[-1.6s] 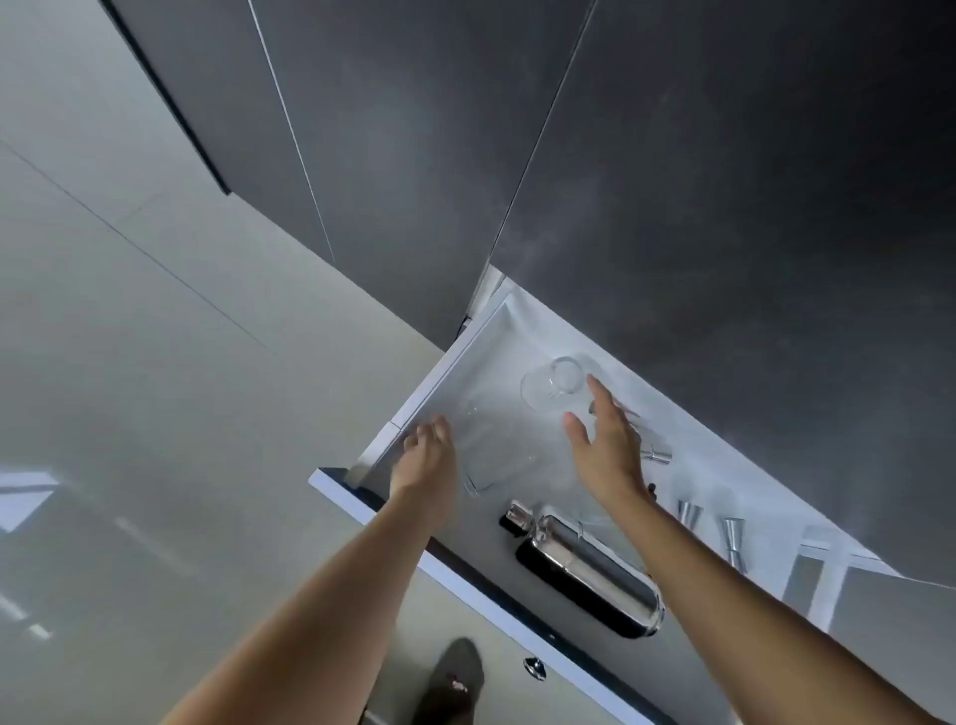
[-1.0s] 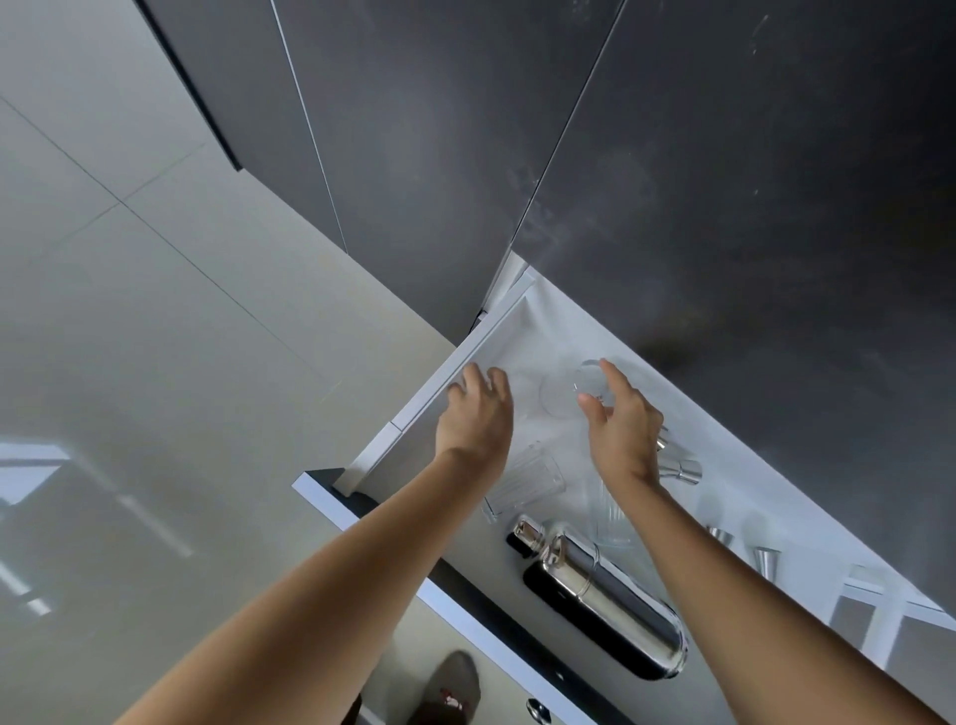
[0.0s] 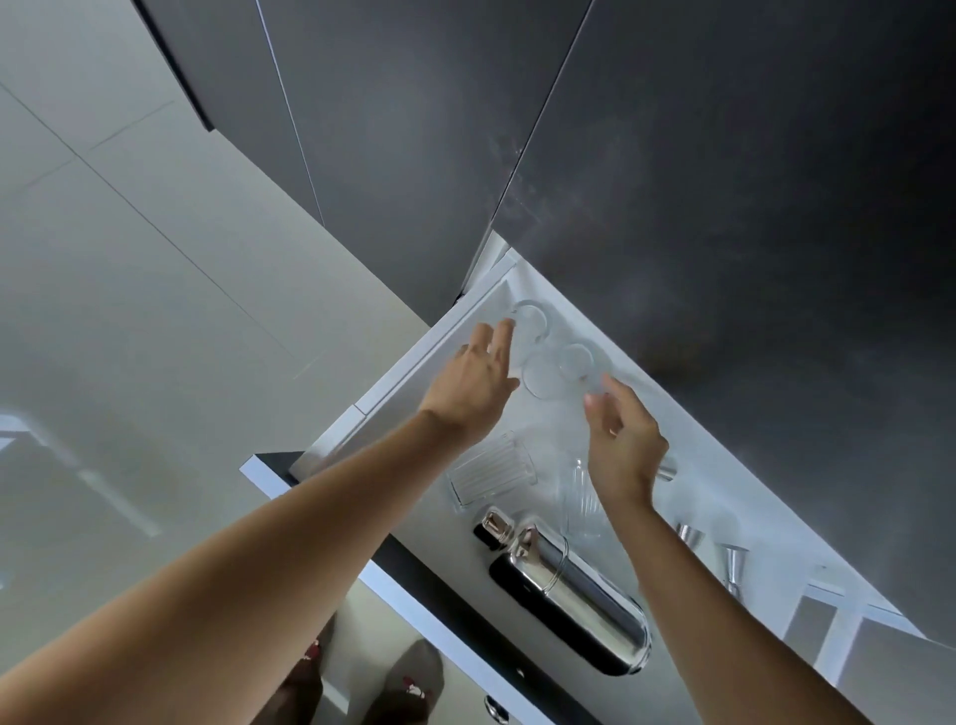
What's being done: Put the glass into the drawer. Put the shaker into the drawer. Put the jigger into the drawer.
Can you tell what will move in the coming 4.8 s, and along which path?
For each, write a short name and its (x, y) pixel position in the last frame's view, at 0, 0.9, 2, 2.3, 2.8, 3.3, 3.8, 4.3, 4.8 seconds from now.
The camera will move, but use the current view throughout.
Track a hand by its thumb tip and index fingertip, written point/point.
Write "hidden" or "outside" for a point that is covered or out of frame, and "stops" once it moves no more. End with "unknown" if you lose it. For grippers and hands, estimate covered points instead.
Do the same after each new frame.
clear ribbed glass: (491, 469) (492, 434) (494, 366) (489, 374) stops
clear ribbed glass with label: (584, 492) (570, 467) (533, 409) stops
steel cocktail shaker: (569, 589) (569, 589) (569, 589) (587, 593) (552, 598) (467, 561) (486, 540) stops
steel jigger: (665, 469) (665, 469) (665, 469) (665, 469) (665, 469) (665, 469) (665, 469) (644, 468) (671, 493)
left hand: (516, 377)/(511, 320) (475, 461)/(463, 419) (508, 414)/(510, 352) (566, 561)/(583, 509) (524, 555)/(533, 512) (436, 509)/(457, 471) (569, 501)/(583, 463) (596, 438)/(637, 415) (613, 447)/(618, 434)
right hand: (591, 399)/(602, 380) (555, 488)/(589, 448) (537, 444)/(573, 418) (631, 588)/(638, 572) (571, 600)/(591, 575) (486, 576)/(510, 546) (605, 541)/(608, 528) (657, 488)/(660, 462) (669, 497)/(677, 486)

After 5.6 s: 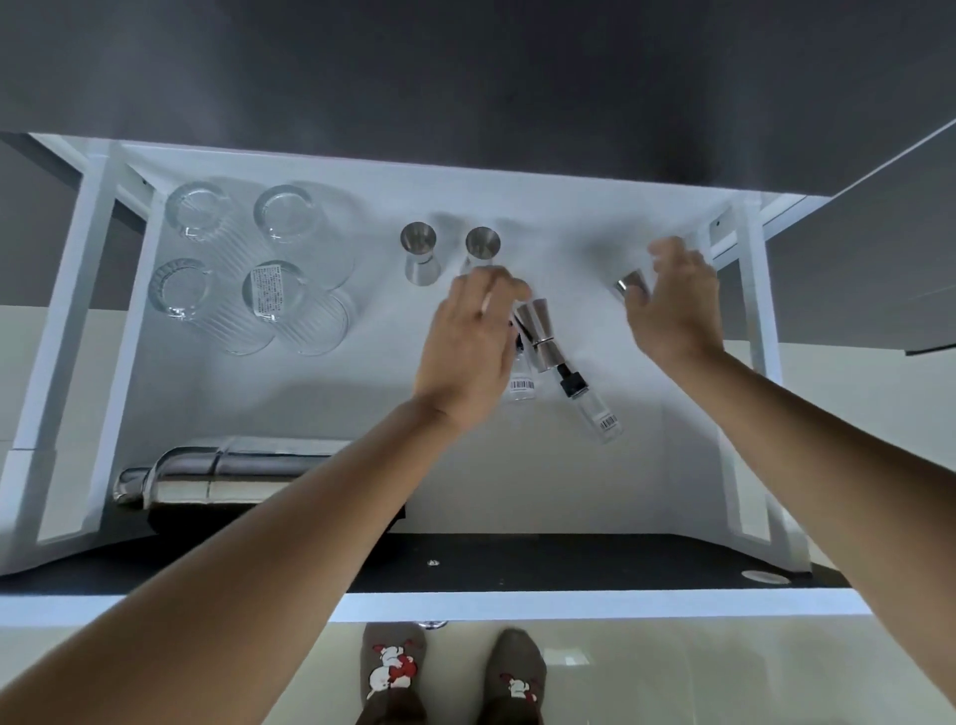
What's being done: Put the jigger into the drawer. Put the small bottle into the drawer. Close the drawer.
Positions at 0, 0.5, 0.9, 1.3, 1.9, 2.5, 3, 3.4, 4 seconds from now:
steel jigger: (538, 333) (549, 357) (454, 312) (407, 306) (421, 303) stops
steel jigger: (633, 288) (611, 312) (586, 312) (500, 313) (476, 307) stops
small clear dropper bottle with black cap: (521, 374) (521, 374) (521, 374) (521, 374) (521, 374) (571, 309) (570, 296) (576, 285) (576, 285)
small clear dropper bottle with black cap: (590, 404) (590, 404) (590, 404) (590, 404) (590, 404) (639, 309) (616, 297) (619, 286) (619, 286)
left hand: (500, 331)/(519, 291) (531, 359)/(546, 335) (461, 335)/(444, 314) (427, 329)/(412, 314) (455, 374)/(429, 349) (562, 332)/(561, 306) (565, 318)/(561, 270) (496, 443)/(470, 394) (385, 570)/(364, 476)
right hand: (642, 280)/(654, 244) (635, 346)/(640, 299) (568, 342)/(577, 344) (501, 323)/(505, 304) (581, 359)/(605, 326) (612, 318)/(632, 303) (603, 319)/(618, 285) (629, 476)/(640, 447) (593, 567)/(602, 501)

